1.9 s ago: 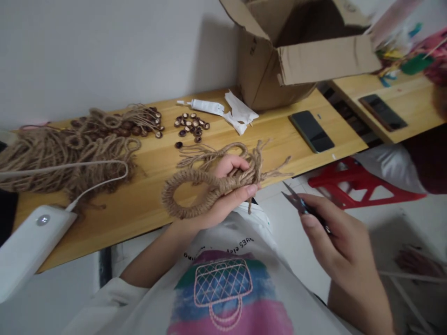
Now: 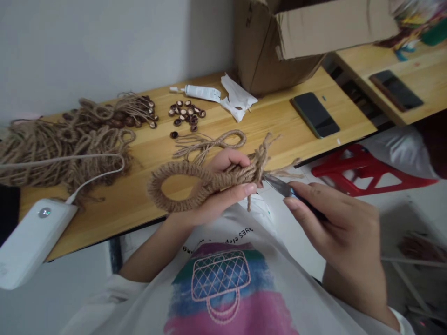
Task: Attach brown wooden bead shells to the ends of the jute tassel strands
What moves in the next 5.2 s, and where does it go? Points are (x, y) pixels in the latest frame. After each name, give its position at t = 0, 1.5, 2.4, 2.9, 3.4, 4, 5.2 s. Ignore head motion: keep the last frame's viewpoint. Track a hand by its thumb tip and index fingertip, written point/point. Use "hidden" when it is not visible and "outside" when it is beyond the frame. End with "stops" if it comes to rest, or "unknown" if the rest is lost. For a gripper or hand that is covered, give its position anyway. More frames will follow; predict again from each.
jute tassel with thick wrapped loop: (215, 182) (198, 159) (145, 172) (142, 165) (161, 159) (172, 162) (175, 173)
blue-handled thread snips: (289, 192) (315, 179) (268, 138) stops
left hand: (255, 187)/(249, 168) (233, 162)/(223, 151) (179, 167)/(170, 158) (155, 165)/(166, 156) (169, 157)/(186, 158) (189, 165)/(200, 161) (207, 171)/(200, 166)
right hand: (285, 201)/(283, 189) (321, 168)/(313, 178) (209, 204)/(212, 203) (259, 181)/(262, 189) (282, 183)/(279, 182) (217, 172)/(210, 163) (225, 180)/(225, 177)

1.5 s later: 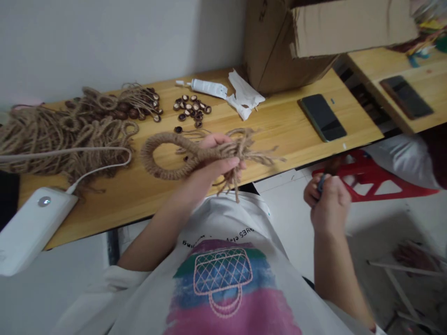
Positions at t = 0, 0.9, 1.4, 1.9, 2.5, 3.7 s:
jute tassel with thick wrapped loop: (204, 156) (149, 167) (147, 160) (167, 154) (178, 158) (180, 170)
blue-handled thread snips: (321, 183) (274, 139) stops
left hand: (240, 161)/(230, 150) (185, 164)/(176, 154) (161, 160)/(171, 151) (175, 153)/(192, 154) (196, 162)/(206, 158) (214, 169)/(207, 164)
right hand: (328, 173)/(318, 182) (209, 202)/(212, 201) (261, 182)/(263, 190) (286, 185)/(282, 183) (223, 170)/(217, 161) (232, 180)/(232, 176)

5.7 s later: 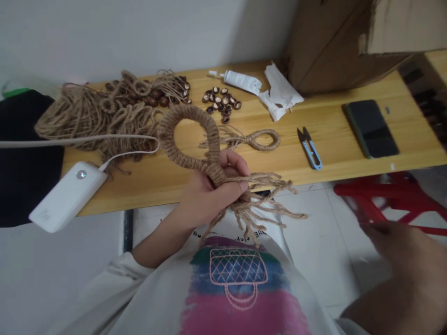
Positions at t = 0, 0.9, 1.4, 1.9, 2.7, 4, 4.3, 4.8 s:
jute tassel with thick wrapped loop: (217, 174) (230, 185) (243, 198) (245, 199) (255, 180) (309, 196) (307, 201) (311, 209)
blue-handled thread snips: (309, 149) (309, 149) (309, 149) (309, 149) (309, 149) (431, 196) (421, 191) (399, 185)
left hand: (251, 184)/(244, 175) (262, 191)/(271, 192) (284, 212)/(282, 210) (287, 218)/(291, 213) (293, 189)/(288, 186) (335, 189)/(334, 186) (325, 193)/(326, 195) (326, 186)/(317, 191)

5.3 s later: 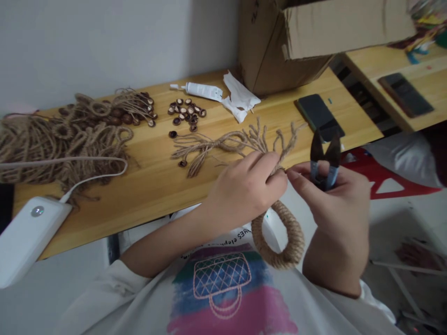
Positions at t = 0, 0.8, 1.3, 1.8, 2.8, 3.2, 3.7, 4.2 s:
jute tassel with thick wrapped loop: (272, 197) (266, 194) (265, 193) (269, 194) (266, 188) (268, 189) (273, 190) (270, 186)
blue-handled thread snips: (324, 166) (320, 168) (317, 167) (309, 170) (313, 175) (309, 184) (313, 184) (317, 187)
left hand: (278, 175)/(273, 179) (272, 173)/(272, 172) (273, 172)/(277, 161) (280, 176)/(284, 160) (279, 181)/(285, 177) (280, 181)/(287, 180) (286, 182)/(295, 181) (290, 179)/(294, 179)
right hand: (288, 174)/(290, 177) (293, 177)/(292, 178) (290, 172)/(292, 177) (289, 177)/(293, 185) (315, 183)/(303, 179) (299, 188)/(298, 183) (306, 186)/(303, 187) (307, 194)/(307, 185)

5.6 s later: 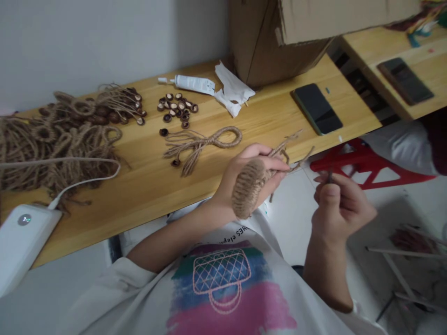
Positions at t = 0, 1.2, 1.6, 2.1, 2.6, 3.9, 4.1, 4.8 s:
blue-handled thread snips: hidden (327, 174) (325, 185) (311, 185) (308, 186) (315, 177) (312, 180) (310, 182)
left hand: (284, 173)/(288, 171) (285, 175)/(293, 174) (289, 176)/(288, 177) (289, 175)/(287, 176) (289, 175)/(290, 176) (296, 174)/(292, 175) (293, 173)/(292, 173) (289, 174)/(292, 175)

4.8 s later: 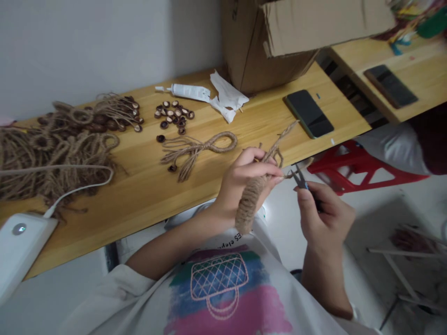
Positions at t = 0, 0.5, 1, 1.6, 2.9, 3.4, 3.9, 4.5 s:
jute tassel with thick wrapped loop: (258, 181) (257, 181) (261, 184) (264, 192) (251, 179) stops

